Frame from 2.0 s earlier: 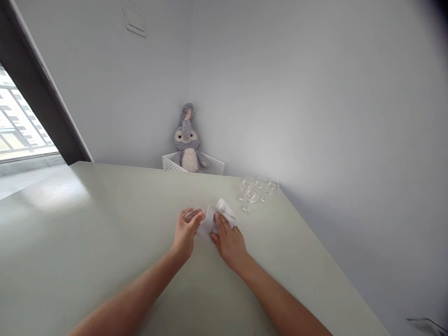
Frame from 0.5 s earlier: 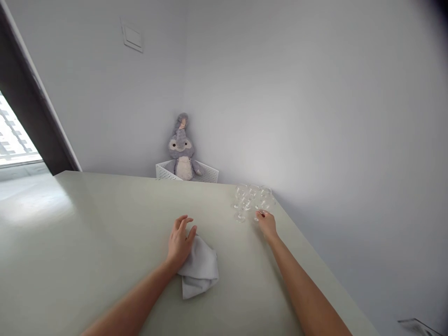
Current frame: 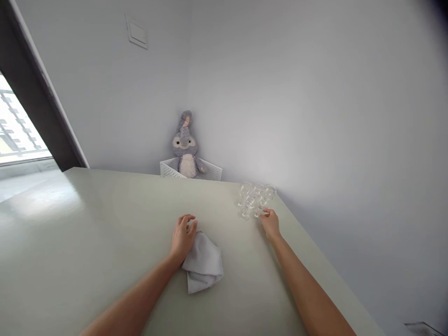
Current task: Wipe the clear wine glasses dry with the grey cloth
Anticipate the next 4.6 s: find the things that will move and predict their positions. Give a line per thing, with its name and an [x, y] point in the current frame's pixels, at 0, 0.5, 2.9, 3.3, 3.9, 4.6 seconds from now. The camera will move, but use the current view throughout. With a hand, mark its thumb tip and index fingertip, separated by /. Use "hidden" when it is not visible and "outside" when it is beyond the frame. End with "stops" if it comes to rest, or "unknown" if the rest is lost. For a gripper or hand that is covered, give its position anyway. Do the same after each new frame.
grey cloth: [204, 263] [196, 260] [149, 283] [273, 272] stops
clear wine glass: [246, 203] [246, 203] [246, 203] [246, 203] [245, 205] [209, 206]
right hand: [260, 214]/[261, 211] [197, 274]/[198, 261] [144, 324]/[137, 294] [259, 275]/[257, 259] [241, 216]/[241, 209] [239, 201]/[246, 194]

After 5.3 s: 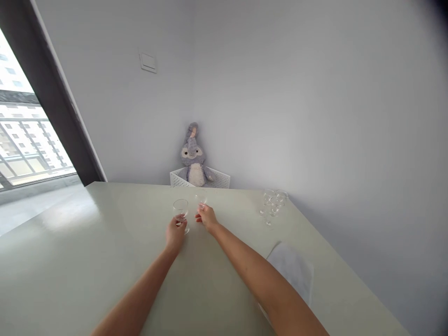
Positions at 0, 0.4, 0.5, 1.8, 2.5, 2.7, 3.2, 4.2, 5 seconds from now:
clear wine glass: [271, 208] [271, 208] [271, 208] [196, 214] [182, 213] stops
clear wine glass: [181, 212] [175, 213] [173, 211] [165, 212] stops
clear wine glass: [201, 204] [169, 203] stops
clear wine glass: [267, 200] [267, 200] [267, 200] [267, 200] [267, 201] [249, 200] [200, 198] [184, 202] [184, 202]
clear wine glass: [281, 200] [281, 200] [281, 200] [281, 200] [281, 200] [281, 200] [281, 200] hidden [234, 217]
left hand: [187, 221]/[185, 217] [180, 223]/[179, 219] [178, 222]/[177, 219] [162, 227]/[156, 217] [163, 226]/[156, 217] [162, 226]/[156, 217] [162, 224]/[156, 217] [166, 224]/[159, 217] [156, 226]/[153, 218]
right hand: [198, 210]/[198, 204] [201, 224]/[200, 214] [210, 228]/[209, 218] [194, 228]/[193, 220] [261, 208]/[264, 203] unknown

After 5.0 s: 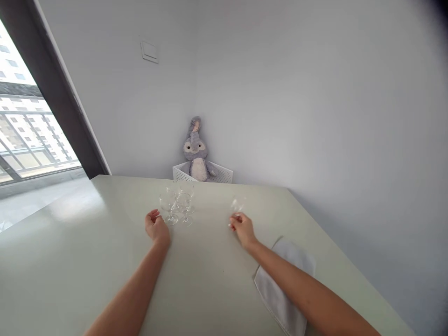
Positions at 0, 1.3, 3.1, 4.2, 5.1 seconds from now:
grey cloth: [285, 284] [288, 293] [281, 241] [251, 302] [276, 238]
clear wine glass: [237, 211] [167, 217] [167, 217] [179, 224] [222, 231]
left hand: [160, 219]/[157, 211] [149, 218]/[145, 211] [143, 224]/[133, 221] [173, 224]/[177, 228] [213, 226]/[219, 221]
right hand: [232, 218]/[232, 216] [266, 254]/[272, 256] [263, 234]/[265, 224] [229, 266]/[220, 257] [266, 226]/[257, 224]

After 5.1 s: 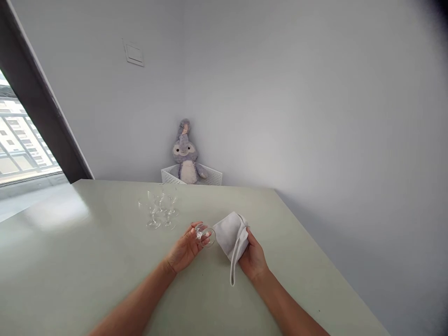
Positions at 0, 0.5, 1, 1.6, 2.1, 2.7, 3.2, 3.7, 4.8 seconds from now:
grey cloth: [232, 239] [236, 236] [210, 260] [209, 263] [209, 266] [210, 264] [215, 261] hidden [218, 251]
clear wine glass: [204, 234] [204, 231] [202, 232] [207, 238] [204, 240] [204, 239] [205, 237] [209, 236] [216, 234]
left hand: [193, 229]/[200, 224] [195, 228]/[197, 221] [206, 238]/[206, 228] [208, 239]/[213, 230] [206, 241]/[211, 228] [206, 242]/[211, 231] [205, 240]/[211, 229] [208, 243]/[213, 228] [203, 241]/[211, 233]
right hand: [246, 228]/[239, 226] [249, 229]/[240, 220] [209, 257]/[204, 258] [209, 264]/[207, 263] [209, 264]/[208, 264] [214, 254]/[211, 254] [218, 252]/[213, 251] unknown

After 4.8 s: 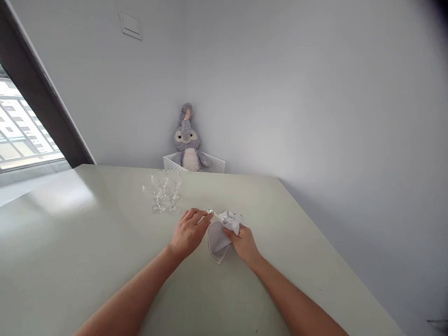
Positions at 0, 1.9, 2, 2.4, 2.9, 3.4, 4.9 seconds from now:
grey cloth: [223, 233] [223, 221] [225, 224] [218, 233] [222, 226] [218, 232] [218, 256]
clear wine glass: [220, 217] hidden hidden [211, 220] [206, 219] [200, 216] [256, 185]
left hand: [208, 224]/[215, 216] [218, 235]/[222, 234] [217, 234]/[223, 232] [216, 224]/[219, 212] [213, 223]/[214, 209] [210, 223]/[198, 206] [218, 241]/[223, 224]
right hand: [225, 230]/[225, 234] [224, 228]/[214, 226] [222, 228]/[213, 230] [223, 230]/[218, 241] [225, 225]/[221, 232] [226, 226]/[219, 223] [253, 192]/[250, 196]

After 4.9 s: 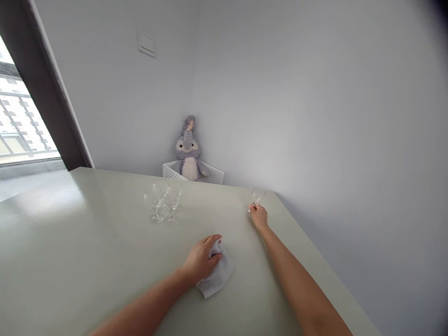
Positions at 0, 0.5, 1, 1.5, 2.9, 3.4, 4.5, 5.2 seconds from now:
grey cloth: [217, 273] [216, 270] [213, 266] [212, 266] [217, 266] [209, 269] [216, 256] [219, 262]
clear wine glass: [171, 206] [171, 206] [171, 206] [171, 207] [209, 231] [209, 235] stops
clear wine glass: [255, 199] [268, 199] stops
left hand: [218, 257]/[223, 238] [221, 255]/[223, 236] [166, 215]/[161, 213] [163, 210]/[175, 208] [208, 231]/[208, 225] [216, 239]/[214, 231] [216, 238]/[218, 226] [216, 240]/[217, 224]
right hand: [252, 206]/[249, 210] [262, 207]/[262, 206] [243, 222]/[239, 222] [209, 274]/[215, 270] [226, 252]/[217, 236] [216, 258]/[212, 243] [227, 243]/[218, 242] [224, 252]/[218, 247]

